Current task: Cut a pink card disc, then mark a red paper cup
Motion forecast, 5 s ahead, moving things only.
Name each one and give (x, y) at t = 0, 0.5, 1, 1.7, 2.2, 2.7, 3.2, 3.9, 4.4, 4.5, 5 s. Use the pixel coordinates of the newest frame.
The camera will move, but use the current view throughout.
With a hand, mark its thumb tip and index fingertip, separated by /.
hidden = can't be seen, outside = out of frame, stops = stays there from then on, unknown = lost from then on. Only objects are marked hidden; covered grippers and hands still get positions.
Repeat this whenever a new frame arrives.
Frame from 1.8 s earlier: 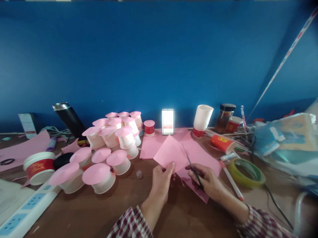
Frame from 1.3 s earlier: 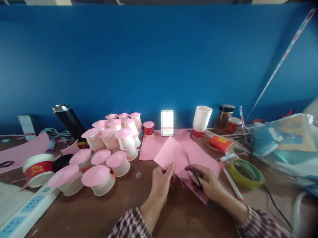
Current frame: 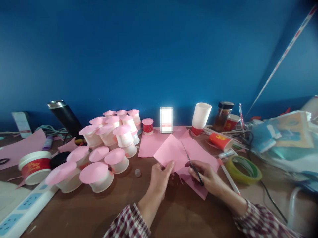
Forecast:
left hand: (175, 160)/(175, 167) (174, 160)/(174, 166) (173, 159)/(174, 165) (172, 159)/(172, 165) (175, 161)/(174, 168) (175, 160)/(173, 168) (174, 160)/(173, 167) (172, 159)/(171, 166) stops
right hand: (188, 168)/(186, 167) (187, 169)/(186, 167) (186, 169)/(186, 168) (186, 169)/(186, 169) (188, 170)/(188, 170) (188, 169)/(191, 172) (188, 169)/(188, 169) (188, 170)/(187, 169) stops

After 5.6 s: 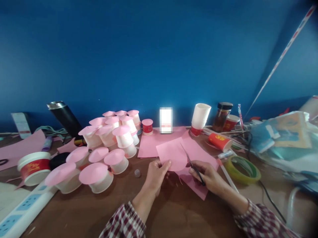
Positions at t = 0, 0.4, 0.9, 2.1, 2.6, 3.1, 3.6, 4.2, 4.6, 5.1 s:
pink card sheet: (179, 156) (178, 156) (178, 155) (169, 151) (169, 151) stops
black-handled scissors: (192, 165) (192, 165) (190, 165) (177, 163) (179, 161) stops
left hand: (173, 160)/(170, 168) (172, 159)/(170, 167) (169, 157)/(167, 165) (168, 157)/(167, 158) unknown
right hand: (188, 169)/(186, 169) (188, 170)/(186, 169) (186, 171)/(185, 169) (174, 168)/(172, 167) (175, 166)/(174, 169) (175, 167)/(176, 170) (176, 167)/(175, 168) (175, 166)/(177, 170) (176, 166)/(177, 170) (176, 166)/(179, 172)

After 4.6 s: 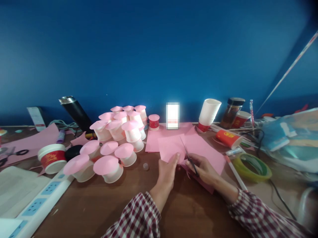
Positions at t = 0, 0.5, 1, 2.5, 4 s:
left hand: (179, 154)/(177, 154) (179, 154)/(178, 156) (180, 153)/(178, 158) (178, 152)/(177, 162) (179, 154)/(178, 161)

